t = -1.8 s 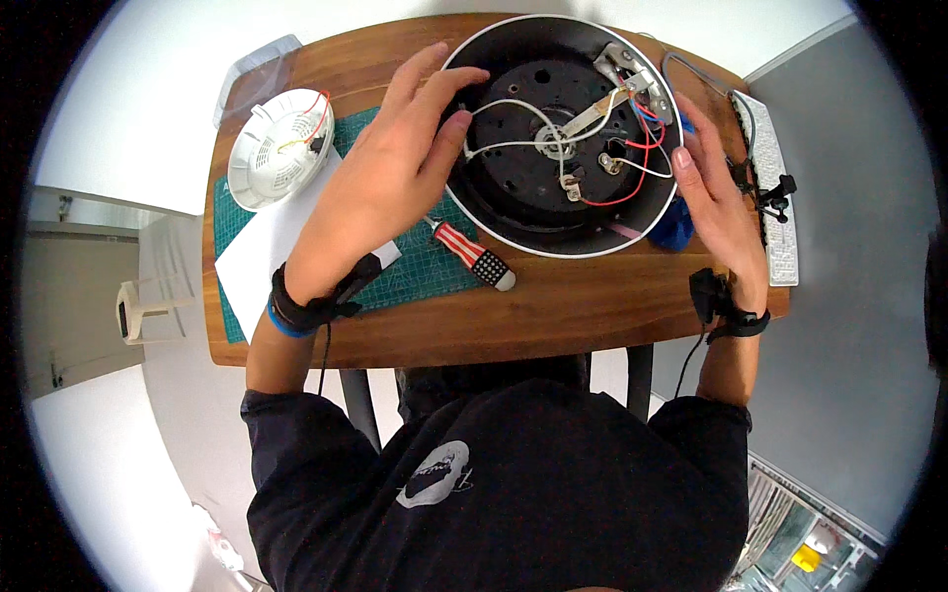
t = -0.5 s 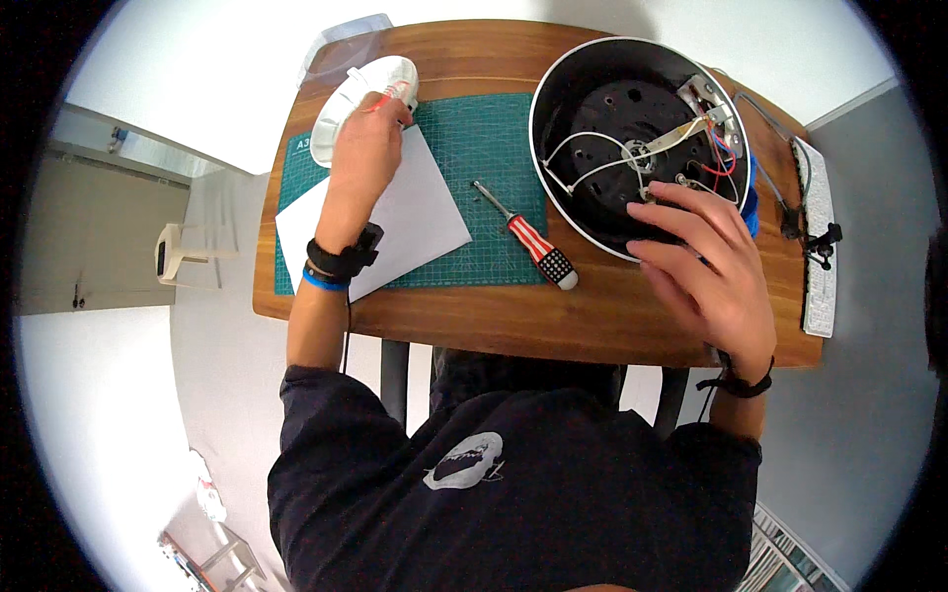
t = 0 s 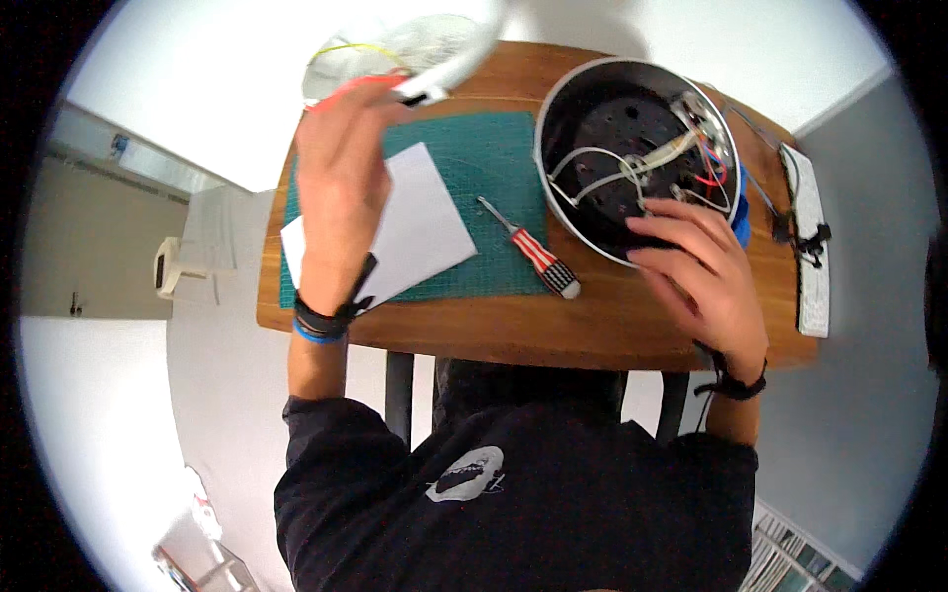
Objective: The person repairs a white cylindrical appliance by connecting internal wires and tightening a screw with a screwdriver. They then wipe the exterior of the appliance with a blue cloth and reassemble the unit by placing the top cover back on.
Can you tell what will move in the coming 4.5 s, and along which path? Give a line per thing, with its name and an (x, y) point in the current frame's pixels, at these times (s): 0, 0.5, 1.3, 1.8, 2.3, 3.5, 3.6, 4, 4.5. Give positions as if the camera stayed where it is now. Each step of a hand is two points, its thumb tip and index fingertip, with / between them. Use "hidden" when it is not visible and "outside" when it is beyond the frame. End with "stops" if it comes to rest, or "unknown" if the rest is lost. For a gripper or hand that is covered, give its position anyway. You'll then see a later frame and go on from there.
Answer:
white round vented cover with red and yellow wires: (403, 56) (455, 50) (532, 57) (543, 67) (530, 64) (582, 91) (566, 93) (474, 60) (421, 62)
small gray plate with white wires: (561, 191) (561, 191) (561, 191) (561, 191) (561, 191) (561, 191) (561, 191) (561, 191) (594, 228)
left hand: (369, 132)/(398, 113) (473, 213)/(475, 194) (480, 183)/(469, 191) (469, 191)/(461, 226) (474, 199)/(442, 223) (496, 184)/(500, 184) (482, 174)/(474, 176) (423, 129)/(409, 145) (391, 129)/(377, 137)
right hand: (650, 273)/(645, 256) (646, 290)/(636, 270) (761, 213)/(776, 84) (600, 272)/(616, 248) (643, 264)/(650, 256) (647, 211)/(637, 160) (646, 208)/(642, 157) (616, 208)/(596, 189) (633, 239)/(634, 226)

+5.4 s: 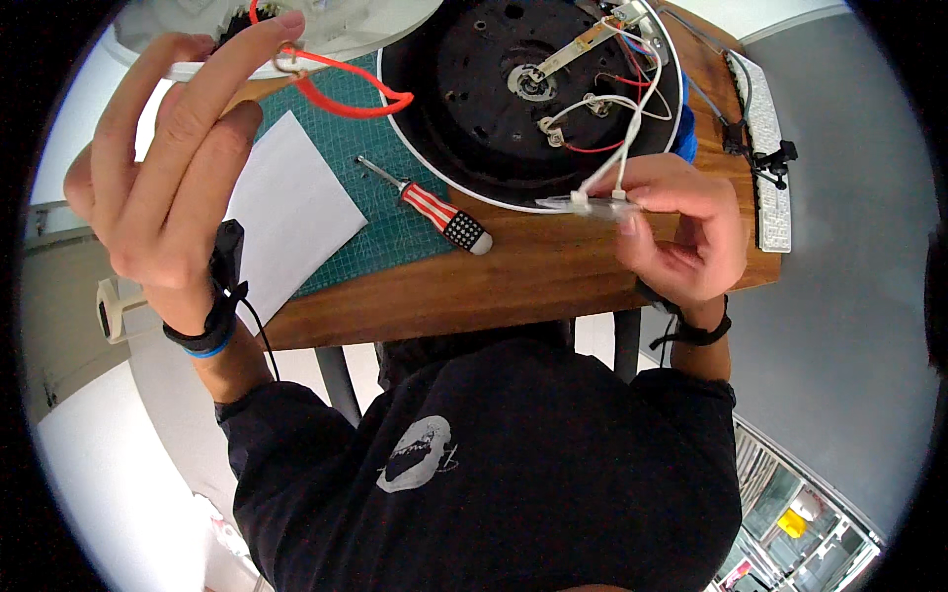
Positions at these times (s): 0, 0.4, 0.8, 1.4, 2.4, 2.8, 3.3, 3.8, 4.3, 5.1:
white round vented cover with red and yellow wires: (281, 21) (310, 12) outside outside outside (696, 19) (560, 67) (557, 88) (547, 76) (536, 63)
small gray plate with white wires: (592, 206) (565, 152) (510, 211) (492, 195) (486, 199) stops
left hand: (242, 119)/(248, 94) (278, 104)/(266, 128) (283, 107)/(254, 146) (320, 105)/(292, 138) (372, 112)/(471, 137) (347, 109)/(341, 119) (377, 119)/(393, 87) (418, 113)/(392, 109) (442, 129)/(390, 99) (444, 169)/(371, 16)
right hand: (598, 216)/(628, 191) (598, 160)/(612, 149) (599, 190)/(602, 171) (547, 242)/(530, 218) unknown

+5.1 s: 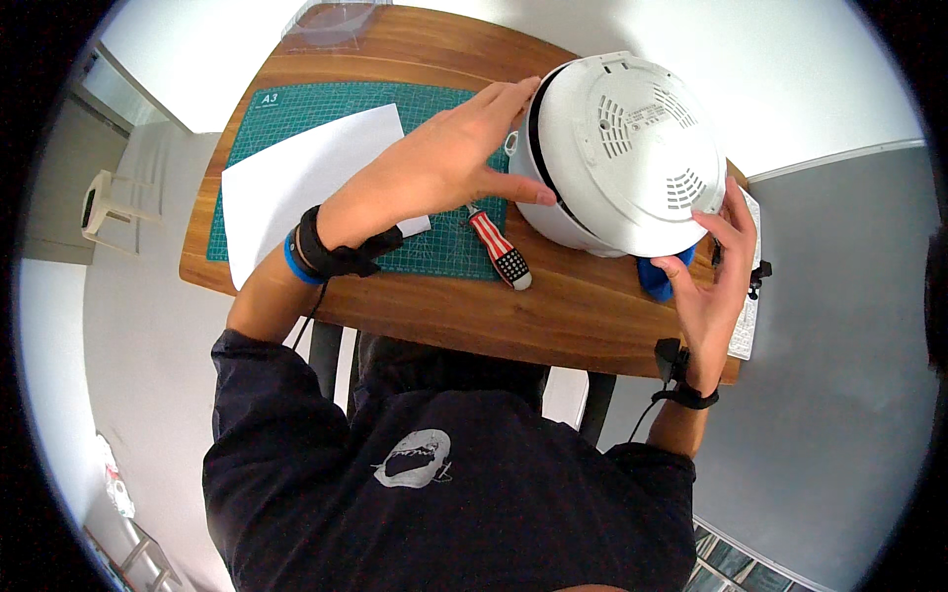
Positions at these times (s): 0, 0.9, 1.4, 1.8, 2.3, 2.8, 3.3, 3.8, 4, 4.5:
white round vented cover with red and yellow wires: (630, 152) (677, 101) (491, 10) (392, 150) (338, 167) (358, 227) (342, 147) (418, 90) (440, 72) (429, 108)
blue cloth: (662, 272) (664, 240) (714, 230) (746, 249) (303, 261) (323, 169) (316, 134) (396, 86) (418, 64) (415, 103)
left hand: (540, 198)/(549, 71) (553, 50)/(640, 28) (401, 27)/(418, 30) (266, 198)/(301, 158) (323, 303)/(265, 211) (281, 191)/(284, 153) (272, 135)/(288, 116) (366, 53)/(376, 32) (386, 39)/(397, 17) (370, 76)/(382, 65)
right hand: (647, 255)/(697, 209) (645, 263)/(674, 205) (747, 262)/(760, 254) (700, 360)/(767, 343) (360, 285)/(297, 243) (381, 183)/(335, 128) (361, 173)/(313, 143) (409, 144)/(385, 82) (431, 111)/(414, 62) (439, 142)/(411, 93)

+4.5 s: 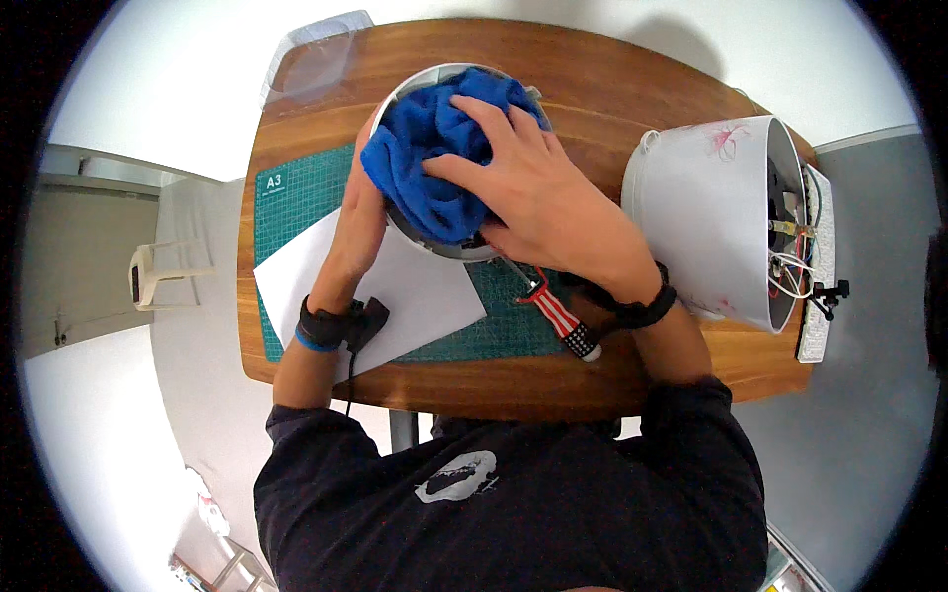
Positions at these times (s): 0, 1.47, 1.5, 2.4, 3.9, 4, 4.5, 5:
white round vented cover with red and yellow wires: (459, 160) (442, 164) (444, 164) (447, 169) (424, 113) (431, 119) (468, 151) (354, 98)
blue cloth: (441, 152) (460, 148) (462, 157) (458, 143) (415, 177) (431, 177) (442, 185) (546, 66)
left hand: (376, 151)/(387, 114) (368, 157)/(388, 100) (367, 158)/(389, 100) (368, 160)/(389, 99) (331, 154)/(343, 90) (342, 154)/(358, 89) (380, 173)/(395, 101) (328, 147)/(296, 113)
right hand: (483, 210)/(431, 170) (517, 177)/(482, 160) (523, 176)/(489, 162) (511, 161)/(467, 129) (473, 205)/(415, 183) (472, 207)/(426, 176) (472, 187)/(438, 154) (577, 96)/(613, 36)

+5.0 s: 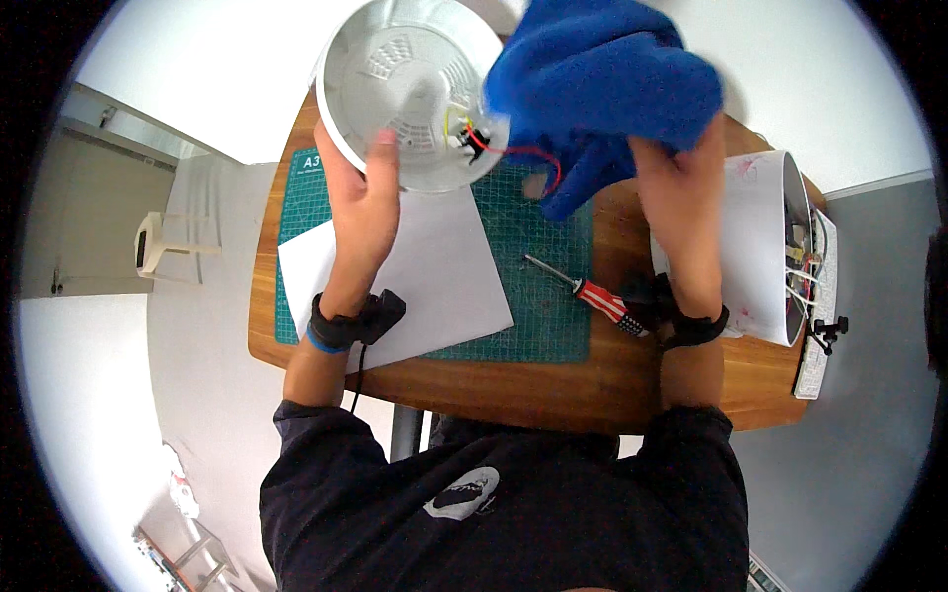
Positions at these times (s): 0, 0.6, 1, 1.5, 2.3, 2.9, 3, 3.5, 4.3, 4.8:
white round vented cover with red and yellow wires: (415, 92) (462, 210) (444, 185) (450, 168) (480, 135) (413, 74) (411, 72) (487, 158) (447, 108) (423, 81)
blue cloth: (600, 92) (483, 161) (485, 156) (498, 121) (624, 83) (516, 112) (491, 134) (550, 120) (495, 139) (490, 152)
left hand: (384, 133)/(353, 97) (433, 169)/(406, 138) (415, 145)/(386, 108) (418, 193)/(416, 108) (406, 247)/(410, 171) (301, 161)/(317, 91) (307, 147)/(319, 90) (460, 258)/(448, 194) (446, 211)/(433, 132) (323, 152)/(374, 104)
right hand: (624, 123)/(662, 73) (505, 237)/(488, 127) (509, 231)/(507, 129) (541, 168)/(532, 78) (647, 91)/(645, 64) (533, 181)/(546, 106) (517, 222)/(506, 160) (565, 175)/(540, 95) (514, 224)/(482, 218) (517, 239)/(506, 228)

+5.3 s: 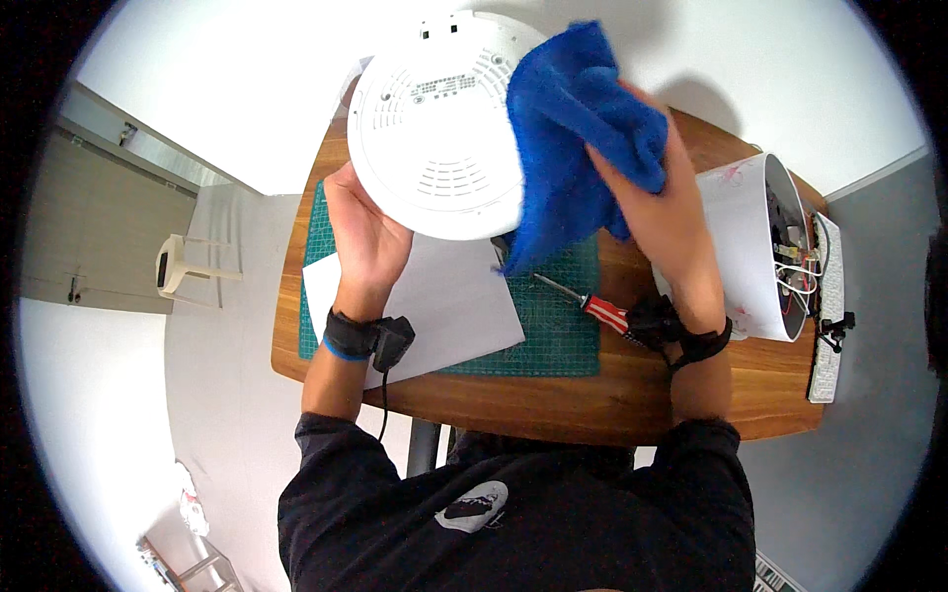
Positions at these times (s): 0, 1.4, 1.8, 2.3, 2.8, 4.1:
white round vented cover with red and yellow wires: (449, 126) (476, 158) (470, 211) (476, 231) (465, 235) (470, 218)
blue cloth: (578, 136) (598, 175) (553, 212) (578, 237) (558, 244) (578, 250)
left hand: (349, 160)/(389, 128) (448, 199)/(408, 121) (484, 236)/(490, 182) (461, 252)/(463, 197) (479, 263)/(497, 217) (476, 259)/(387, 155)
right hand: (579, 157)/(607, 85) (592, 197)/(603, 127) (554, 233)/(532, 170) (556, 255)/(554, 204) (540, 257)/(517, 204) (564, 278)/(575, 244)

